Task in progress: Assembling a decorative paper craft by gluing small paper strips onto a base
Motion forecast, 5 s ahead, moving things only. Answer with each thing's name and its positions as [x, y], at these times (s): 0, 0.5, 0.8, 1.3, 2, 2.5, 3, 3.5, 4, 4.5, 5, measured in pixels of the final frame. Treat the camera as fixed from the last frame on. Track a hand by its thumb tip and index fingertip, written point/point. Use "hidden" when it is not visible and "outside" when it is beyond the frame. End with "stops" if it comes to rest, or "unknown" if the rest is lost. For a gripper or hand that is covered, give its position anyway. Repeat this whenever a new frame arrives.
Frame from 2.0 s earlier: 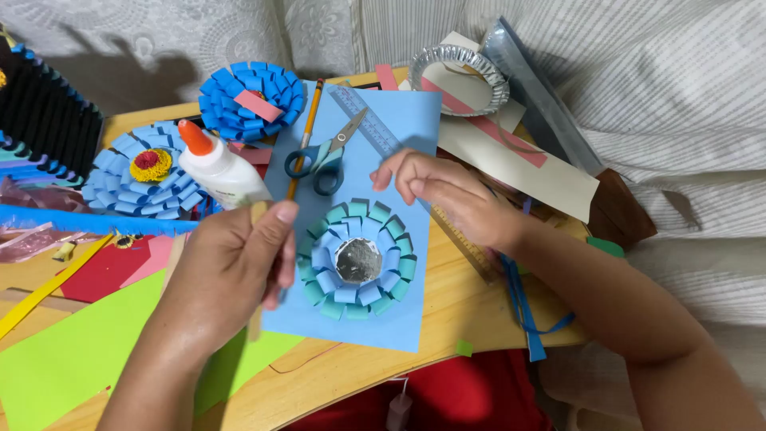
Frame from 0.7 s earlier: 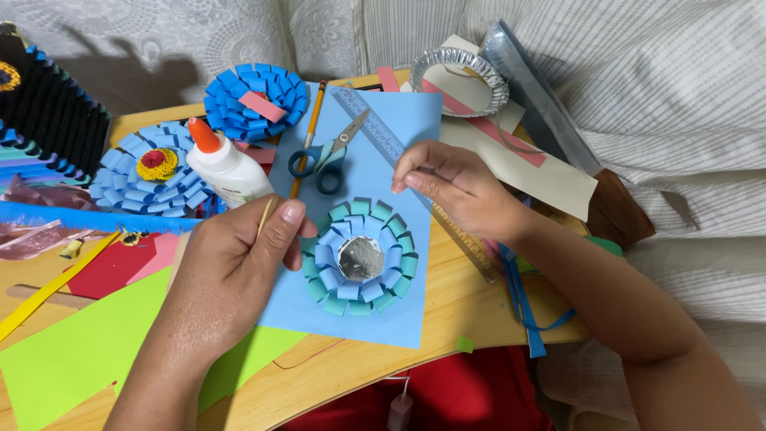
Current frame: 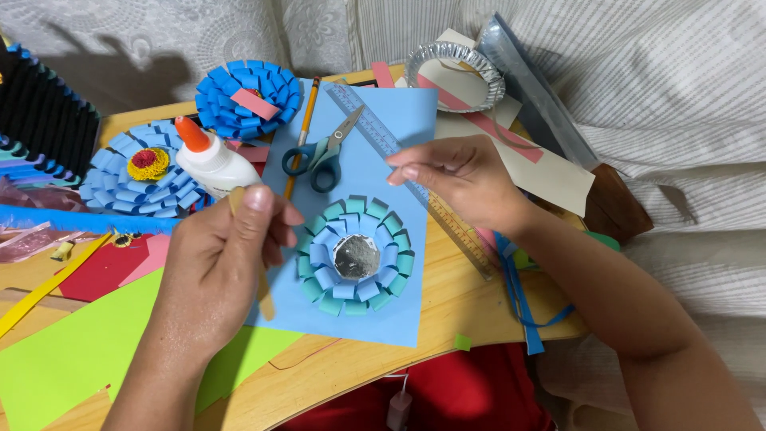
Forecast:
wooden craft stick: [253, 254] [261, 215] [256, 233] [285, 228] [313, 225] [274, 209] [298, 217] [293, 212] [279, 209] [278, 253] [300, 233]
teal and light blue paper flower with foil center: [356, 256] [356, 256] [356, 256] [352, 261] [359, 280] [367, 214] [369, 212] [364, 231] [365, 261] stops
left hand: [259, 192]/[299, 230] [274, 221]/[269, 236] [257, 255]/[244, 258] [325, 254]/[288, 257] [355, 254]/[326, 241] [351, 231]/[305, 175] [368, 230]/[317, 168] [352, 234]/[318, 181] [344, 215]/[305, 178] [251, 185]/[303, 234] [295, 195]/[316, 231]
right hand: [405, 171]/[391, 161] [396, 180]/[404, 180] [393, 189]/[385, 183] [382, 208]/[361, 174] [375, 281]/[345, 176] [375, 217]/[409, 116] [376, 210]/[430, 114] [380, 202]/[390, 135] [376, 220]/[365, 159] [402, 161]/[396, 180] [430, 160]/[405, 128]

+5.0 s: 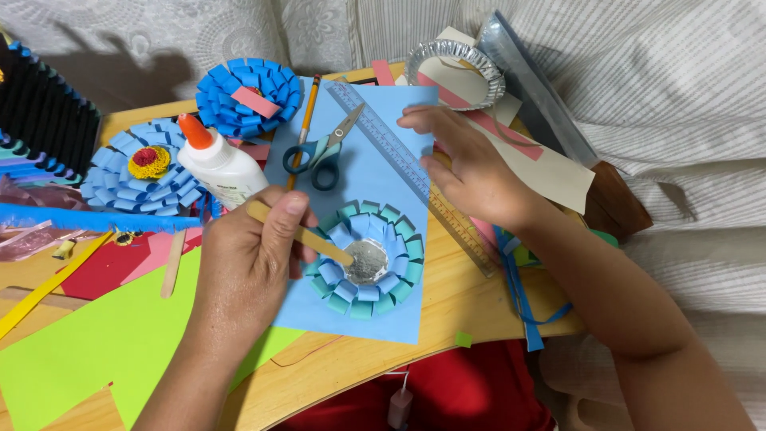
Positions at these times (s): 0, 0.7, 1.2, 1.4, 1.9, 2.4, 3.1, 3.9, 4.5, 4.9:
wooden craft stick: [300, 233] [336, 238] [343, 239] [346, 243] [352, 252] [352, 252] [357, 257] [344, 247] [345, 238] [330, 241]
left hand: [295, 196]/[316, 231] [354, 241]/[356, 247] [360, 242]/[364, 248] [361, 245]/[364, 255] [364, 254]/[367, 258] [368, 256]/[368, 264] [369, 258]/[372, 262] [364, 246]/[365, 253] [365, 238]/[364, 244] [356, 239]/[352, 251]
right hand: [430, 159]/[405, 127] [423, 171]/[424, 193] [403, 207]/[381, 223] [403, 212]/[380, 225] [392, 238]/[383, 226] [392, 238]/[381, 227] [394, 240]/[383, 225] [393, 237]/[381, 225] [395, 234]/[383, 228] [395, 219]/[379, 219]

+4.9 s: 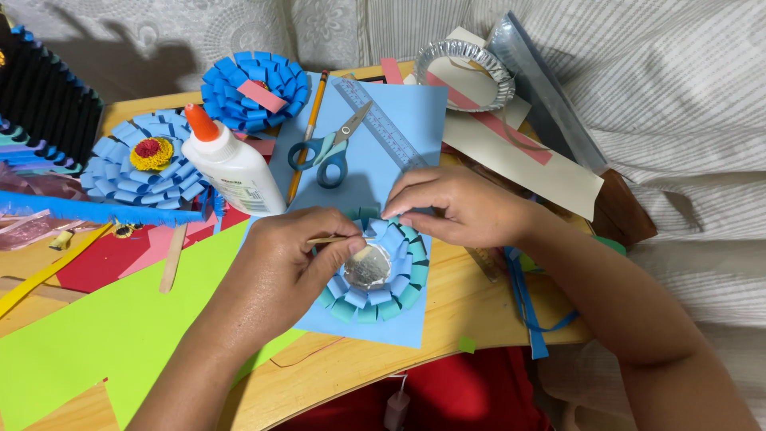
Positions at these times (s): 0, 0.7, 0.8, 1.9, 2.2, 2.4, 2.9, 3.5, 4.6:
wooden craft stick: [335, 241] [348, 244] [341, 242] [311, 233] [316, 234] [320, 235] [318, 237] [303, 232] [309, 238]
teal and light blue paper flower with foil center: [367, 265] [370, 264] [364, 266] [352, 265] [349, 272] [345, 268] [344, 269] [341, 270] [343, 278]
left hand: [362, 240]/[357, 251] [373, 245]/[368, 256] [367, 243]/[362, 253] [333, 228]/[316, 244] [335, 235]/[321, 248] [339, 236]/[329, 243] [335, 240]/[325, 245] [326, 231]/[307, 254] [330, 238]/[317, 260]
right hand: [401, 220]/[385, 219] [403, 220]/[380, 224] [402, 220]/[382, 224] [391, 240]/[361, 208] [394, 237]/[365, 214] [396, 231]/[368, 215] [398, 226]/[376, 214] [400, 271]/[368, 226] [396, 250]/[370, 220]

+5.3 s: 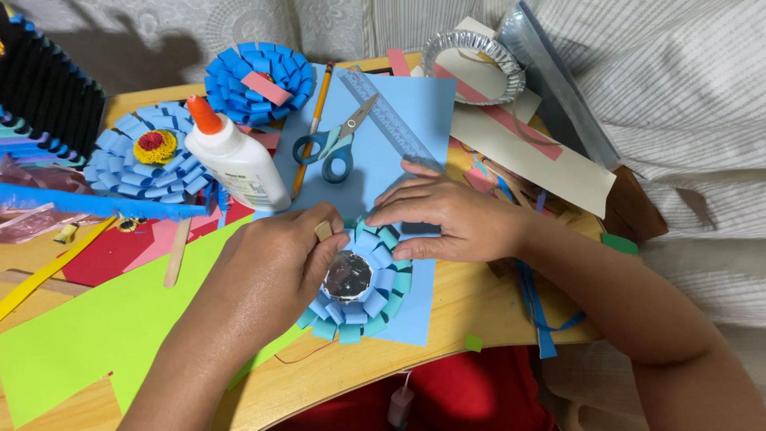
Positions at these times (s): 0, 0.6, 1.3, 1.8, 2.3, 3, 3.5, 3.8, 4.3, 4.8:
wooden craft stick: [326, 236] [322, 238] [323, 239] [326, 238] [330, 245] [333, 245] [308, 231] [312, 237] [322, 243] [319, 242]
teal and light blue paper flower with foil center: [347, 275] [340, 276] [338, 275] [338, 280] [338, 281] [338, 280] [335, 286] stops
left hand: [343, 238]/[332, 249] [338, 242]/[330, 250] [341, 241]/[335, 252] [342, 240]/[336, 245] [345, 248]/[339, 253] [352, 248]/[345, 256] [327, 239]/[316, 255] [326, 243]/[322, 257] [337, 252]/[331, 258] [335, 249]/[324, 262]
right hand: [397, 259]/[367, 227] [399, 248]/[366, 220] [398, 285]/[357, 230] [397, 283]/[362, 234] [400, 279]/[371, 238] [398, 276]/[372, 239] [399, 291]/[356, 236] [401, 295]/[364, 245] stops

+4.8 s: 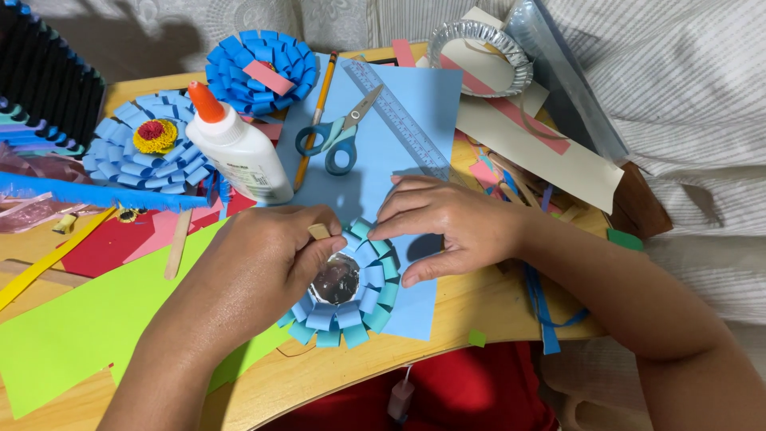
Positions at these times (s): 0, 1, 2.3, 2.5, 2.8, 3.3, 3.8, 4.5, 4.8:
wooden craft stick: [323, 236] [308, 240] [331, 249] [333, 254] [334, 239] [331, 246] [331, 242] [324, 234] [303, 210]
teal and light blue paper flower with foil center: [335, 279] [331, 278] [333, 278] [332, 278] [337, 272] [335, 271] [335, 271] [331, 264] [319, 254]
left hand: [339, 243]/[328, 256] [332, 249]/[328, 259] [343, 262]/[341, 275] [346, 266]/[341, 277] [347, 245]/[343, 248] [343, 259]/[340, 271] [348, 251]/[343, 270] [344, 243]/[342, 249] [326, 209]/[277, 251]
right hand: [407, 289]/[371, 241] [405, 287]/[371, 241] [400, 277]/[371, 241] [398, 288]/[367, 241] [384, 244]/[365, 208] [403, 237]/[373, 248] [398, 244]/[369, 249] [381, 298]/[352, 238] [388, 233]/[372, 193]

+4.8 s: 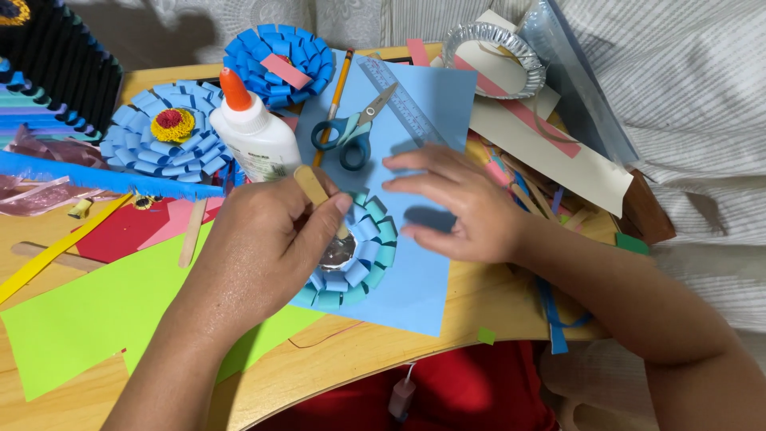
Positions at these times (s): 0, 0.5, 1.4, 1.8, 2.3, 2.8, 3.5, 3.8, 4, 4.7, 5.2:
wooden craft stick: [322, 202] [303, 178] [310, 241] [296, 233] [344, 233] [354, 235] [355, 234] [356, 235] [356, 234] [357, 236] [338, 227]
teal and light blue paper flower with foil center: [334, 247] [333, 242] [365, 230] [372, 238] [368, 267] stops
left hand: [344, 201]/[295, 242] [306, 195]/[296, 214] [301, 252]/[287, 274] [322, 206]/[319, 260] [371, 233]/[347, 277] [375, 235]/[354, 262] [374, 237]/[351, 262] [374, 237]/[343, 261] [374, 236]/[345, 262] [374, 236]/[352, 261] [361, 204]/[349, 260]
right hand: [402, 229]/[388, 188] [415, 195]/[395, 180] [417, 233]/[379, 202] [397, 255]/[387, 177] [405, 233]/[386, 223] [409, 225]/[392, 225] [397, 239]/[392, 226] [396, 237]/[391, 227] [396, 236]/[393, 232] [419, 203]/[447, 206] [419, 226]/[449, 198]

